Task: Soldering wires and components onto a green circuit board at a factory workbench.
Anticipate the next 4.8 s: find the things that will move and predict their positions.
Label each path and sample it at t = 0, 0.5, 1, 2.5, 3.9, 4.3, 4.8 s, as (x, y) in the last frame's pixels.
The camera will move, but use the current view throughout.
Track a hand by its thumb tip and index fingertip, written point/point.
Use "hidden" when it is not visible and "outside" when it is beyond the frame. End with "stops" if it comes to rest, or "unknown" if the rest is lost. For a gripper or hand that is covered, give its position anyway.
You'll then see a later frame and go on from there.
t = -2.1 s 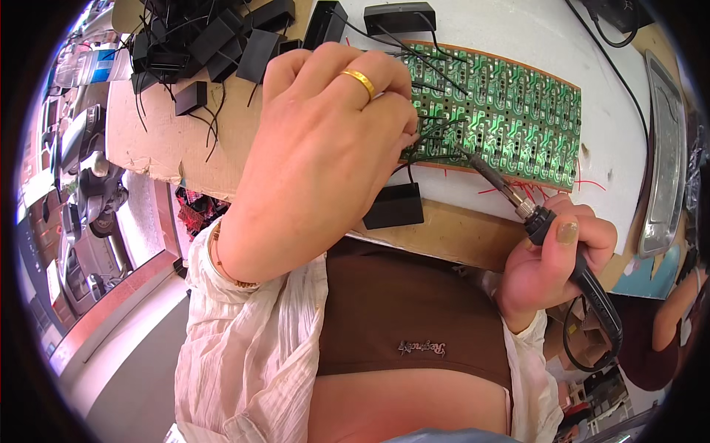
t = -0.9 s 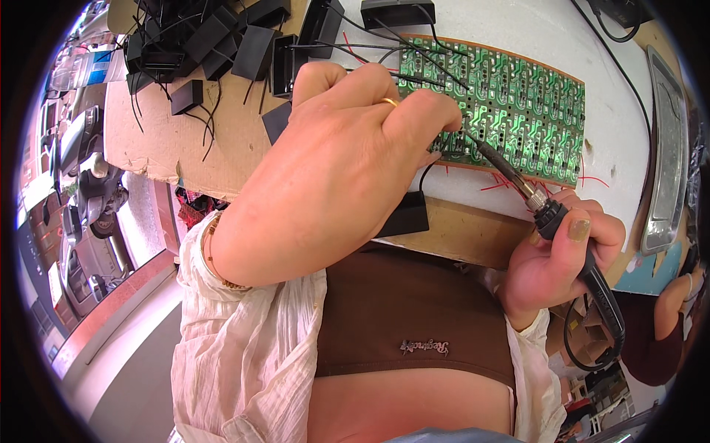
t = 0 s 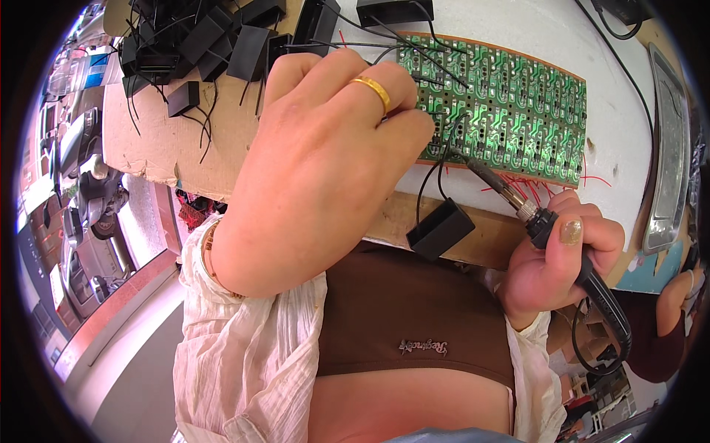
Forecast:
black soldering iron: (551, 235) (553, 226) (562, 216) (570, 205) (555, 197) (555, 199) (584, 223)
black plastic case with wires: (440, 229) (444, 228) (448, 226) (452, 221) (441, 212) (440, 215) (440, 219)
left hand: (389, 138)/(402, 132) (398, 135)/(409, 131) (403, 138)/(414, 129) (417, 142)/(421, 124) (395, 122)/(402, 116) unknown
right hand: (568, 219)/(569, 232) (571, 205)/(572, 219) (567, 196)/(594, 202) (585, 182)/(604, 196) (575, 176)/(580, 193) (574, 182)/(578, 196) (606, 215)/(610, 221)

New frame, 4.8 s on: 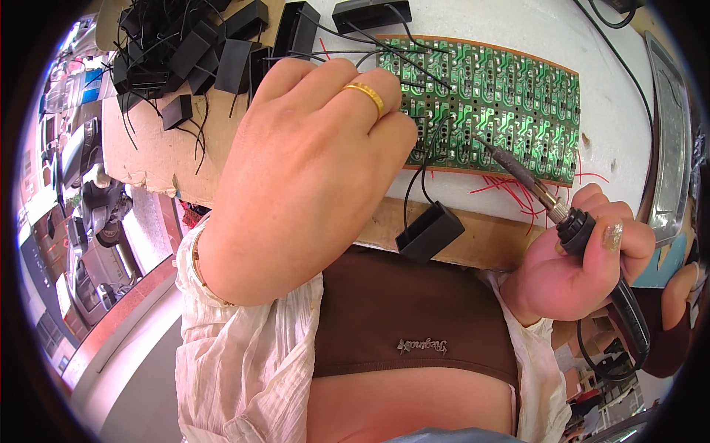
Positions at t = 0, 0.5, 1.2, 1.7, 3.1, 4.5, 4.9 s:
black soldering iron: (580, 236) (594, 247) (600, 216) (603, 204) (603, 228) (590, 202) (597, 201)
black plastic case with wires: (430, 231) (455, 224) stops
black plastic case with wires: hidden hidden (242, 58) (235, 131) (305, 19) (318, 40) (321, 36)
left hand: (374, 141)/(383, 138) (151, 64)/(153, 37) (247, 95)/(229, 38) (261, 125)/(229, 73) (434, 77)/(442, 66) (436, 103)/(451, 97) (439, 101)/(454, 94)
right hand: (604, 230)/(609, 233) (625, 242)/(616, 246) (632, 215)/(612, 220) (631, 203)/(616, 207) (634, 224)/(622, 226) (610, 179)/(612, 198) (615, 176)/(618, 201)

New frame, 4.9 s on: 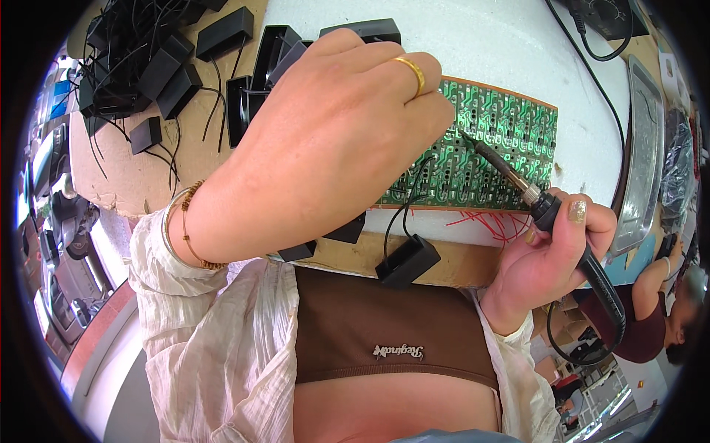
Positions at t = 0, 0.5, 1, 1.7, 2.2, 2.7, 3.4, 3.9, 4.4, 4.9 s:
black soldering iron: (552, 217) (554, 217) (557, 219) (558, 219) (553, 217) (558, 218) (560, 222) (560, 215) (550, 189) (547, 184)
left hand: (401, 126)/(416, 121) (404, 127)/(416, 120) (407, 127)/(420, 119) (405, 125)/(415, 119) (405, 126)/(416, 120) (404, 125)/(415, 119) (381, 119)/(420, 91) (396, 74)/(452, 41) (441, 80)/(440, 71) (442, 83)/(441, 75)
right hand: (572, 195)/(574, 216) (573, 196)/(575, 214) (575, 197)/(576, 215) (579, 199)/(579, 216) (574, 196)/(576, 217) (579, 200)/(577, 216) (584, 206)/(581, 218) (584, 203)/(580, 215) (570, 174)/(571, 183) (564, 163)/(565, 180)

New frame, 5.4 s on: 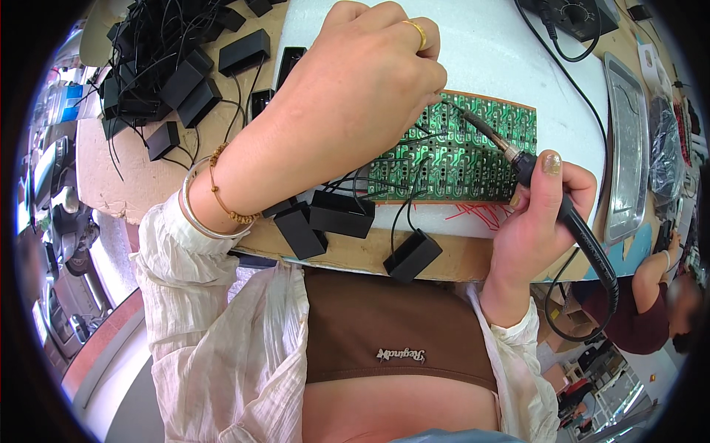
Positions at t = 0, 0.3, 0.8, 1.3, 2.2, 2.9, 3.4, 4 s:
black soldering iron: (535, 176) (534, 175) (538, 180) (566, 200) (569, 216) (552, 211) (569, 197) (573, 194)
black plastic case with wires: (244, 52) (244, 52) (244, 52) (244, 52) (263, 42) (307, 24) (357, 10) hidden
right hand: (547, 154)/(551, 171) (548, 154)/(551, 171) (553, 160)/(556, 176) (593, 193)/(582, 198) (599, 213)/(580, 212) (543, 178)/(549, 185) (585, 182)/(578, 190) (597, 181)/(586, 189)

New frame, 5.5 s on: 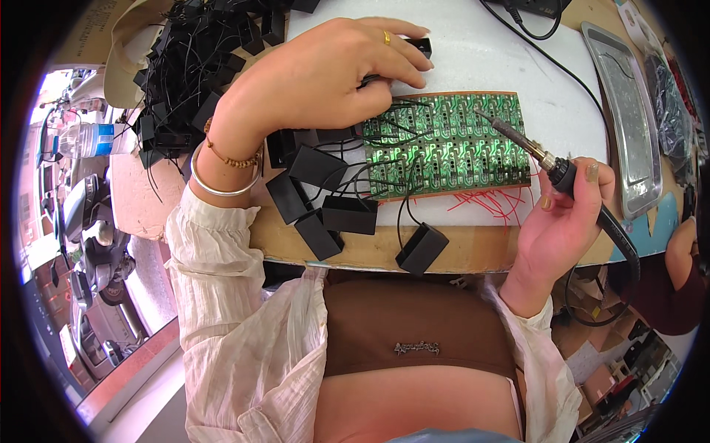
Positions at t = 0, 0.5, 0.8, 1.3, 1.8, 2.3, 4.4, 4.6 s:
black soldering iron: (568, 182) (567, 181) (573, 182) (564, 192) (546, 189) (541, 189) (544, 187) (551, 188)
left hand: (376, 78)/(421, 77) (407, 53)/(442, 51) (446, 65)/(446, 58) (424, 124)/(429, 118) (413, 129)/(425, 123) (433, 133)/(444, 126) (431, 129)/(438, 126) (430, 130)/(437, 127)
right hand: (590, 159)/(580, 173) (588, 160)/(578, 171) (594, 161)/(585, 173) (582, 176)/(580, 185) (556, 173)/(563, 182) (558, 169)/(558, 179) (558, 166)/(565, 181) (570, 169)/(570, 182)

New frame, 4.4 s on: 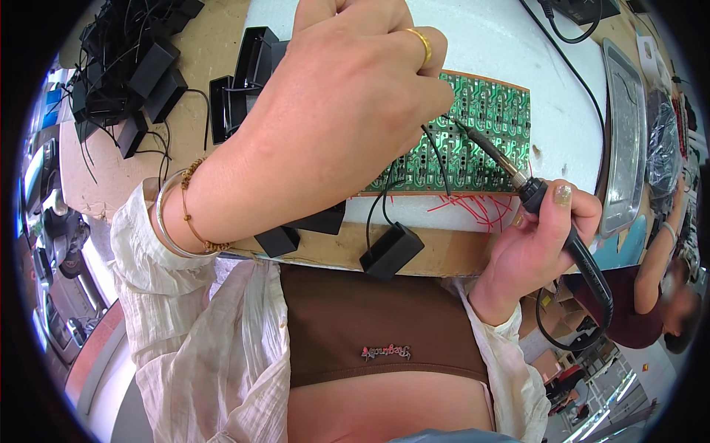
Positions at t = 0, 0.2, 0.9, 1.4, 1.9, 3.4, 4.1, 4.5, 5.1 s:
black soldering iron: (540, 200) (548, 203) (551, 206) (550, 206) (553, 199) (540, 166) (542, 172) (541, 169) (557, 176)
left hand: (432, 114)/(444, 114) (429, 114)/(441, 114) (432, 117)/(442, 114) (414, 121)/(445, 105) (442, 81)/(455, 69) (418, 72)/(412, 63) (429, 74)/(426, 66) (430, 74)/(427, 66) (424, 69)/(417, 62)
right hand: (562, 184)/(562, 198) (574, 191)/(568, 200) (576, 194)/(569, 206) (574, 195)/(569, 204) (579, 187)/(575, 195) (552, 144)/(552, 162) (563, 148)/(559, 168) (559, 149)/(557, 165) (586, 156)/(576, 170)

